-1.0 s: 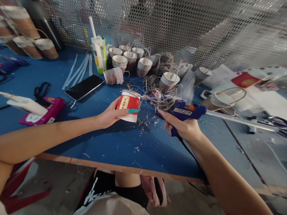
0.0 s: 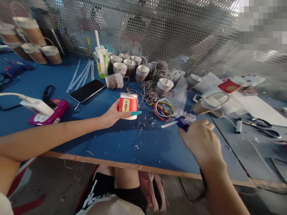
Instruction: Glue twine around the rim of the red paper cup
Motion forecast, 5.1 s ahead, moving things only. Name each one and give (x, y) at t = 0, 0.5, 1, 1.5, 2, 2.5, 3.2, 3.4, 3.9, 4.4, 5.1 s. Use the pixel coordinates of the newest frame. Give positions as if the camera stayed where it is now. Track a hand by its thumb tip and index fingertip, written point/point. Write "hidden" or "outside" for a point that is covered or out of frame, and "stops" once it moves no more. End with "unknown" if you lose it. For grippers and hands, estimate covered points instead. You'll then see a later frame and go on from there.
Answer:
red paper cup: (128, 106) (130, 109) (131, 110) (130, 111) (131, 113) (132, 114) (134, 116) (135, 114) (133, 114) (132, 118) (125, 99)
strand of twine: (139, 99) (142, 104) (147, 104) (147, 105) (147, 105) (147, 106) (148, 108) (149, 106) (146, 108) (146, 110) (142, 105)
left hand: (134, 115)/(132, 101) (133, 123)/(131, 102) (136, 123)/(132, 104) (134, 124)/(132, 105) (131, 124)/(132, 106) (128, 125)/(136, 109) (127, 127)/(141, 115) (129, 123)/(139, 110) (130, 124)/(138, 112) (128, 127)/(137, 118) (132, 110)/(125, 93)
right hand: (175, 123)/(187, 124) (137, 114)/(141, 108) (156, 104)/(156, 119) (158, 102)/(155, 114) (153, 102)/(152, 115) (151, 104)/(150, 117) (149, 104)/(150, 118) (153, 104)/(150, 117) (149, 109)/(150, 118) (146, 109)/(148, 119) (154, 101)/(152, 105)

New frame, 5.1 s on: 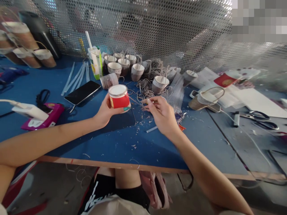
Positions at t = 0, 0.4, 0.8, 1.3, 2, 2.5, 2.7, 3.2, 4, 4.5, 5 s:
red paper cup: (119, 99) (115, 95) (119, 99) (119, 99) (123, 102) stops
blue hot glue gun with twine scraps on its nozzle: (179, 121) (176, 122) (179, 118) (192, 79) (161, 107) stops
left hand: (126, 109)/(120, 93) (122, 102)/(117, 90) (126, 107)/(124, 92) (128, 108)/(125, 96) (128, 112)/(125, 99) (130, 115)/(126, 100) stops
right hand: (148, 100)/(146, 103) (170, 123)/(182, 116) (175, 122)/(179, 121) (186, 78)/(179, 88) (144, 106)/(146, 118) (141, 109)/(151, 124) (142, 110)/(151, 124) (143, 110)/(152, 124) stops

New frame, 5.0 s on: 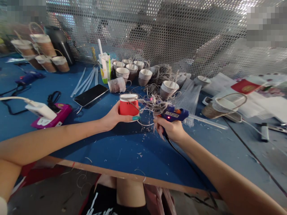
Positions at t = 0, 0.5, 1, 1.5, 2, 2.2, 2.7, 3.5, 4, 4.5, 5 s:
blue hot glue gun with twine scraps on its nozzle: (172, 114) (172, 114) (172, 114) (173, 114) (173, 115) (172, 115) (173, 115) (173, 113) (166, 115) (181, 126) (185, 123)
left hand: (136, 119)/(133, 103) (135, 119)/(132, 104) (134, 118)/(133, 104) (136, 119)/(134, 106) (134, 118)/(133, 105) (135, 118)/(133, 104) (133, 118)/(134, 104) (135, 117)/(132, 103) (135, 115)/(126, 100) (136, 116)/(128, 101) (136, 116)/(128, 101)
right hand: (152, 117)/(160, 130) (151, 118)/(160, 130) (153, 118)/(160, 129) (153, 118)/(160, 130) (153, 119)/(160, 131) (152, 120)/(160, 133) (153, 120)/(161, 132) (154, 114)/(160, 125) (171, 121)/(176, 114) (178, 131)/(191, 124) (129, 119)/(138, 104)

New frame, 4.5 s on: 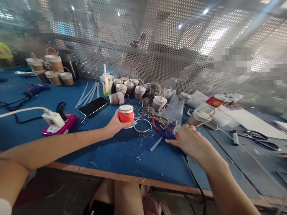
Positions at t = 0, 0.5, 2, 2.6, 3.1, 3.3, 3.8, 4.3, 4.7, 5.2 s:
red paper cup: (126, 115) (127, 115) (127, 116) (128, 118) (129, 120) (130, 122) (131, 125) stops
left hand: (134, 124)/(127, 111) (134, 124)/(127, 111) (134, 124)/(127, 113) (134, 127)/(130, 113) (133, 130)/(131, 117) (132, 132)/(132, 117) (130, 134)/(135, 121) (130, 136)/(137, 124) (130, 136)/(138, 124) (129, 133)/(136, 122)
right hand: (168, 137)/(177, 131) (128, 127)/(136, 114) (147, 115)/(146, 121) (146, 114)/(147, 120) (147, 114)/(147, 120) (146, 114)/(147, 121) stops

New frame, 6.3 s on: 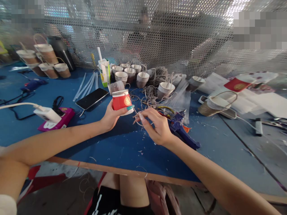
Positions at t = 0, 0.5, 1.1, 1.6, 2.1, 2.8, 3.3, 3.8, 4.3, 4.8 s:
red paper cup: (122, 102) (126, 105) (127, 106) (128, 108) (130, 110) stops
blue hot glue gun with twine scraps on its nozzle: (180, 130) (180, 130) (187, 125) (178, 102) (169, 114) (170, 114) stops
strand of twine: (136, 112) (143, 112) (143, 112) (144, 112) (145, 124) stops
left hand: (129, 108)/(123, 95) (132, 114)/(130, 101) (132, 116)/(132, 105) (135, 118)/(133, 104) (137, 121)/(132, 106) (137, 122)/(133, 107) (136, 122)/(132, 107) stops
right hand: (142, 117)/(137, 121) (166, 117)/(183, 115) (184, 130)/(189, 127) (175, 97)/(171, 108) (153, 119)/(164, 135) (151, 118)/(161, 132) (150, 119)/(161, 131) (152, 119)/(162, 134) stops

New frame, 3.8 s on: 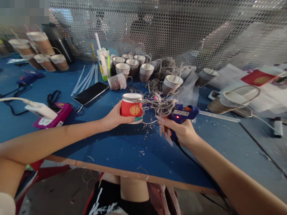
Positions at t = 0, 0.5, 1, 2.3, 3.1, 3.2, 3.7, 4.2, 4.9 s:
blue hot glue gun with twine scraps on its nozzle: (181, 113) (181, 113) (182, 113) (181, 107) (202, 132) stops
strand of twine: (148, 122) (148, 122) (148, 122) (149, 122) (144, 122) (144, 112) (145, 108) (149, 106) (149, 106)
right hand: (156, 117)/(167, 134) (155, 117)/(168, 132) (157, 118)/(169, 133) (162, 110)/(167, 119) (146, 109)/(156, 86) (137, 111)/(143, 93) (150, 110)/(149, 121) (157, 100)/(155, 111) (154, 102)/(153, 113)

